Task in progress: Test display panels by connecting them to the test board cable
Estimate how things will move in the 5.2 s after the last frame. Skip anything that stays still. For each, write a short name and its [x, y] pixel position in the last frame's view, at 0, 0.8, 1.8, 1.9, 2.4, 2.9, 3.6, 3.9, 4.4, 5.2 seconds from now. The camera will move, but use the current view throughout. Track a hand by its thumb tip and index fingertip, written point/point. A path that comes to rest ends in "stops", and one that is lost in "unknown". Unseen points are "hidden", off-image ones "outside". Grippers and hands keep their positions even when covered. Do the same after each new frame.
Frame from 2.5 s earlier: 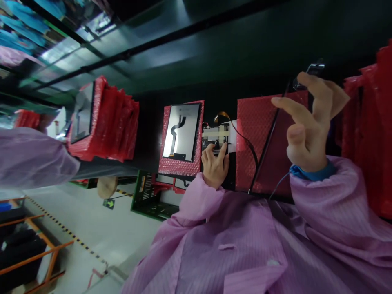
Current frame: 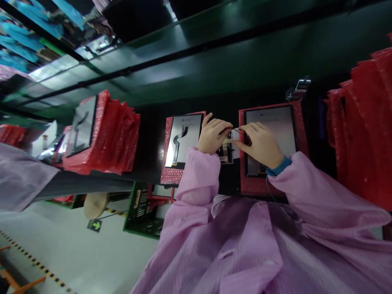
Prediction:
display panel with black flex cable: [272, 137] [272, 137] [268, 139] [266, 140] [275, 133] [187, 143] [182, 141] stops
red bubble wrap sleeve: [271, 152] [271, 152] [267, 151] [265, 150] [276, 140] [190, 154] [184, 151] stops
orange test board ribbon cable: [229, 131] [235, 135] [219, 116] stops
left hand: [229, 126]/[231, 128] [236, 136]/[234, 143] [261, 169]/[263, 148] [260, 171]/[264, 149] [261, 166]/[235, 138] [170, 151]/[167, 147] [165, 155]/[157, 146] [167, 157]/[161, 147] [174, 160]/[169, 148] outside/[369, 167]
right hand: [236, 138]/[238, 136] [239, 139]/[240, 143] [296, 108]/[294, 105] [295, 107]/[292, 105] [316, 92]/[342, 77] [288, 107]/[301, 83] [284, 99]/[301, 77] [284, 102]/[309, 75] [376, 170]/outside [348, 217]/[359, 208]

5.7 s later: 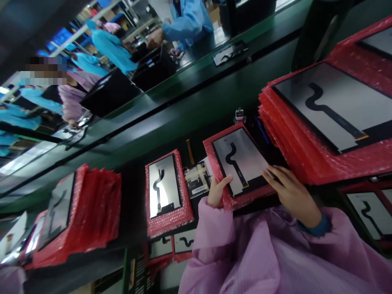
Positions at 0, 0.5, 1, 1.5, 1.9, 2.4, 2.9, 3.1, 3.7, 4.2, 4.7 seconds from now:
blue pen: [263, 131] [260, 127] [257, 161] [281, 193] [267, 180] [276, 183] outside outside outside [272, 197] [251, 166]
blue pen cap: hidden hidden [251, 183] [246, 218] [227, 196] [228, 196] [229, 195] [229, 195] [235, 207] [252, 212] [247, 186]
left hand: [233, 174]/[229, 170] [230, 192]/[225, 180] [239, 198]/[232, 185] [240, 219]/[247, 225] [228, 196]/[232, 195] [229, 197]/[232, 195] [230, 197]/[231, 193] [230, 196]/[231, 193] [236, 208]/[240, 200] [249, 216]/[253, 202] [230, 191]/[227, 174]
right hand: [277, 185]/[262, 174] [264, 145]/[262, 134] [248, 172]/[250, 171] [271, 199]/[261, 204] [249, 178]/[254, 183] [257, 180]/[259, 183] outside [386, 99]/outside [352, 183]/[334, 184] [251, 194]/[248, 199] [237, 172]/[234, 175]

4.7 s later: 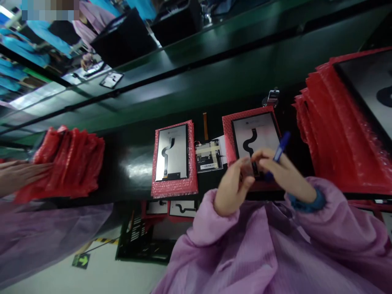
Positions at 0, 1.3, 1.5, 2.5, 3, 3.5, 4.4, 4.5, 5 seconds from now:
blue pen: [277, 155] [281, 130] [281, 130] [281, 130] [281, 130] [281, 130] [281, 130] [281, 130] hidden
orange test board ribbon cable: [205, 126] [207, 118] [214, 121] [227, 140] [229, 144] [229, 143] [231, 143] [231, 143] [216, 144]
left hand: [250, 175]/[247, 158] [206, 118]/[214, 123] [214, 120]/[216, 122] [224, 139]/[225, 144] [226, 143]/[227, 148] [227, 143]/[228, 148] [231, 142]/[229, 147] [231, 142]/[229, 146] [218, 165]/[216, 157]
right hand: [261, 158]/[256, 161] [246, 152]/[248, 130] [247, 152]/[248, 131] [236, 145]/[239, 149] [233, 144]/[235, 148] [233, 144]/[235, 148] [233, 145]/[236, 149] [232, 145]/[235, 149] [243, 132]/[238, 134]

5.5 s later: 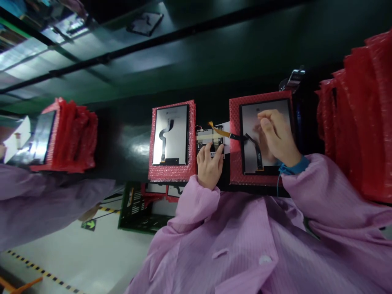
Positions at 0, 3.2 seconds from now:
display panel with black flex cable: [266, 136] [245, 129]
left hand: [220, 155]/[222, 146] [233, 164]/[211, 145]
right hand: [264, 120]/[258, 119] [252, 160]/[248, 138]

